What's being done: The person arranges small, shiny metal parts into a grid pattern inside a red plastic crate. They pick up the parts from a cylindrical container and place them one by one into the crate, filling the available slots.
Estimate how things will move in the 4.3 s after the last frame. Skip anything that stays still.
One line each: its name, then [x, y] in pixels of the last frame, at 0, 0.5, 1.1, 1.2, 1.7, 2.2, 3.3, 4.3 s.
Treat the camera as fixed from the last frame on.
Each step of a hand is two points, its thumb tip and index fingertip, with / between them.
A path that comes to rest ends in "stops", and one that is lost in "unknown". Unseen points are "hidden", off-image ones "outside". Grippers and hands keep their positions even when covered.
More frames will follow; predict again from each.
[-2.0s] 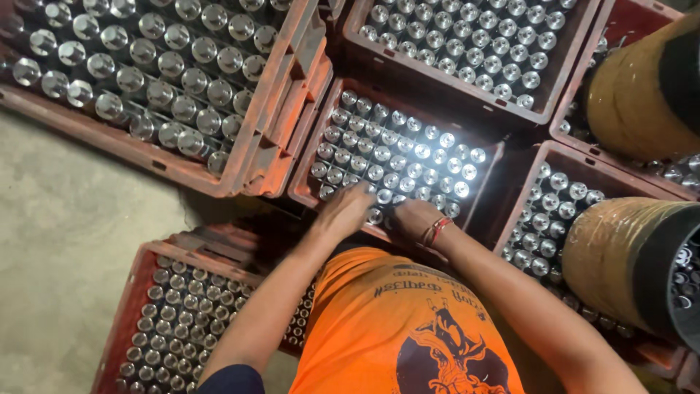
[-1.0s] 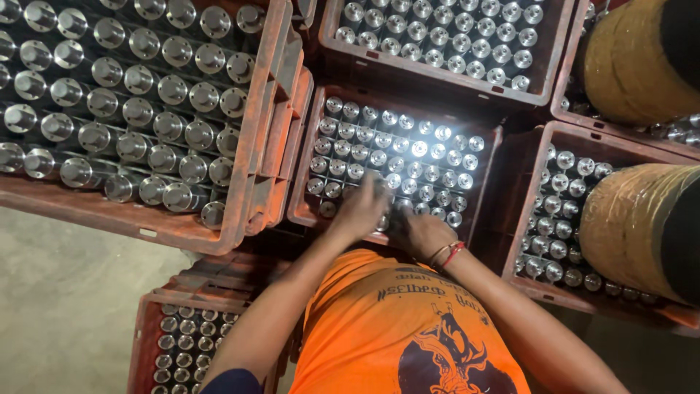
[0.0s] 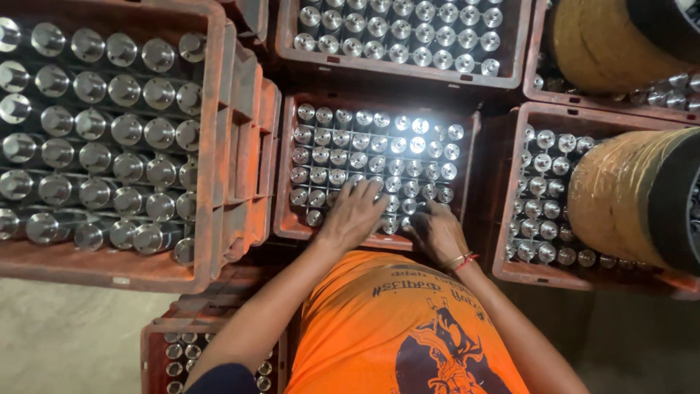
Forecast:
shiny metal cylinder: [409, 223] [438, 216] [407, 226] [406, 225] [406, 225] [406, 225] hidden hidden
shiny metal cylinder: hidden hidden hidden [422, 225] [423, 223] [427, 246] [405, 226] hidden
left hand: [385, 218]/[382, 204] [369, 218]/[385, 194] [382, 218]/[370, 211] [376, 217]/[369, 212] [376, 229]/[386, 225] [391, 199]/[414, 195] [397, 208]/[408, 192] [425, 230]/[442, 214]
right hand: [407, 226]/[416, 219] [443, 205]/[422, 204] [413, 230]/[421, 224] [420, 227]/[430, 223] [427, 226]/[430, 223] [447, 224]/[424, 223] [427, 216]/[429, 209] [471, 240]/[475, 222]

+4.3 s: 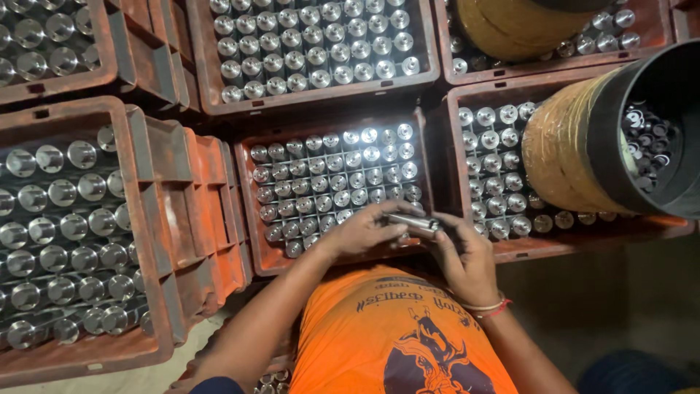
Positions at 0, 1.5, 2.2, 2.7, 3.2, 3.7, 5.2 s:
left hand: [399, 233]/[413, 212] [396, 202]/[411, 195] [406, 206]/[405, 189] [406, 218]/[417, 214] [413, 200]/[410, 193] [421, 230]/[418, 223] [623, 189]/[622, 180]
right hand: [442, 232]/[442, 213] [466, 209]/[477, 185] [471, 201]/[479, 175] [471, 203]/[480, 177] [471, 203]/[480, 175] [468, 204]/[482, 177] [459, 241]/[460, 233]

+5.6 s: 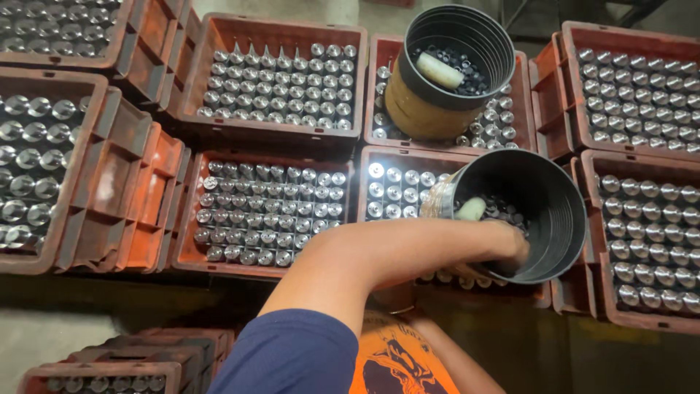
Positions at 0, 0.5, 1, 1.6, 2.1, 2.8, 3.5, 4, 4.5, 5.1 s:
handful of small black caps: hidden [558, 229] [562, 225] [308, 277] [285, 278] [259, 280] [262, 275] [259, 270] [247, 259] [274, 275]
left hand: [512, 266]/[513, 261] [579, 207]/[562, 223] [596, 191]/[589, 222] [326, 249]/[323, 276] [275, 269]/[278, 272] [260, 271]/[267, 271] [261, 251]/[271, 261] [264, 266]/[269, 273] [243, 230]/[252, 239] [272, 270]/[280, 274]
right hand: [386, 295]/[388, 290] [382, 259]/[387, 253] [406, 254]/[409, 246] [320, 255]/[320, 238] [264, 194]/[267, 187] [249, 197]/[244, 179] [258, 217]/[260, 219] [263, 186]/[259, 178] [227, 229]/[229, 221] [239, 195]/[235, 190]

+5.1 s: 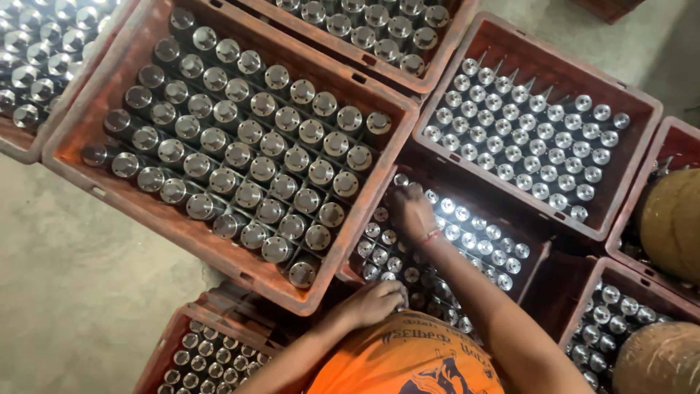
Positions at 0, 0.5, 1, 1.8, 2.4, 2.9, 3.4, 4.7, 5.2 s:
handful of small black caps: [398, 300] [392, 295] [385, 294] [388, 292] [384, 299] [395, 320] [390, 322] [415, 327] [398, 340]
left hand: [400, 295]/[403, 300] [397, 289]/[400, 290] [390, 273]/[393, 271] [396, 300]/[399, 295] [393, 273]/[393, 285] [406, 302]/[412, 311] [393, 317]/[394, 320] [421, 313]/[421, 312] [396, 325]/[399, 325]
right hand: [393, 203]/[389, 195] [390, 224]/[394, 225] [403, 269]/[400, 264] [404, 234]/[404, 216] [392, 286]/[391, 270] [432, 211]/[436, 202] [430, 205]/[432, 187] [430, 204]/[424, 188] [418, 204]/[421, 193]

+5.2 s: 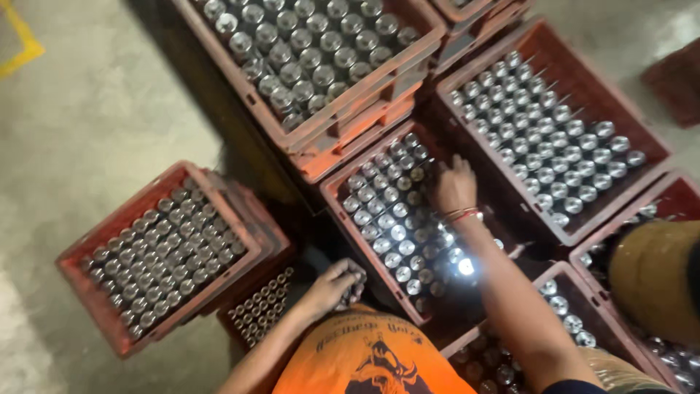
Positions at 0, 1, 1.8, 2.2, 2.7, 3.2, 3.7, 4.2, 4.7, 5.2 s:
handful of small black caps: [353, 290] [353, 253] [359, 241] [362, 248] [359, 240] [356, 248] [352, 244] stops
left hand: [358, 276]/[360, 278] [370, 246]/[372, 255] [374, 228]/[382, 236] [374, 248]/[368, 256] [375, 239]/[370, 245] [378, 240]/[370, 256] [367, 239]/[372, 244] [367, 232]/[372, 222] [352, 235]/[358, 243] [365, 235]/[366, 234]
right hand: [424, 179]/[430, 172] [418, 209]/[421, 197] [386, 224]/[389, 219] [447, 194]/[453, 191] [410, 215]/[419, 208] [429, 213]/[434, 209] [423, 220]/[429, 211] [376, 228]/[372, 233] [463, 211]/[471, 199] [449, 236]/[452, 208]

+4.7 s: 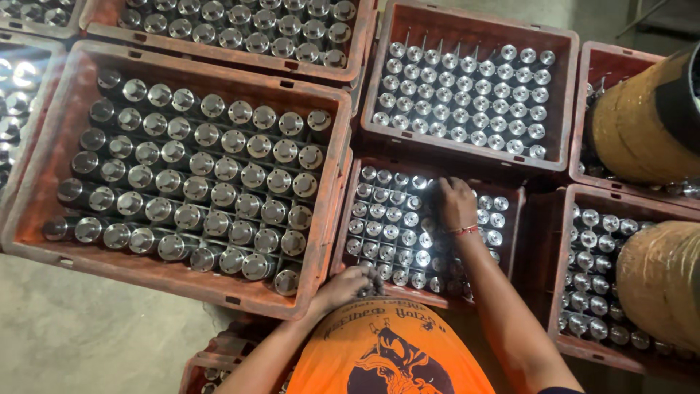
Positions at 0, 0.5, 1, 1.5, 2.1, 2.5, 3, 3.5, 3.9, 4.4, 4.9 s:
handful of small black caps: [371, 286] [374, 286] [387, 285] [377, 288] [374, 288] [366, 291] [364, 289] [365, 290] [364, 293] [363, 289] [368, 297]
left hand: [372, 281]/[382, 283] [382, 271]/[380, 266] [391, 272]/[398, 282] [384, 270]/[385, 288] [379, 259]/[387, 284] [373, 281]/[379, 283] [371, 271]/[377, 282] [367, 263]/[375, 287] [370, 275]/[377, 287] [370, 268]/[377, 275] [372, 277]/[384, 291]
right hand: [439, 188]/[438, 174] [445, 216]/[429, 192] [397, 267]/[392, 262] [432, 211]/[431, 211] [387, 258]/[382, 254] [397, 215]/[394, 211] [394, 234]/[398, 224] [380, 252]/[376, 252] [382, 216]/[380, 209] [389, 236]/[375, 219] [379, 238]/[376, 235]

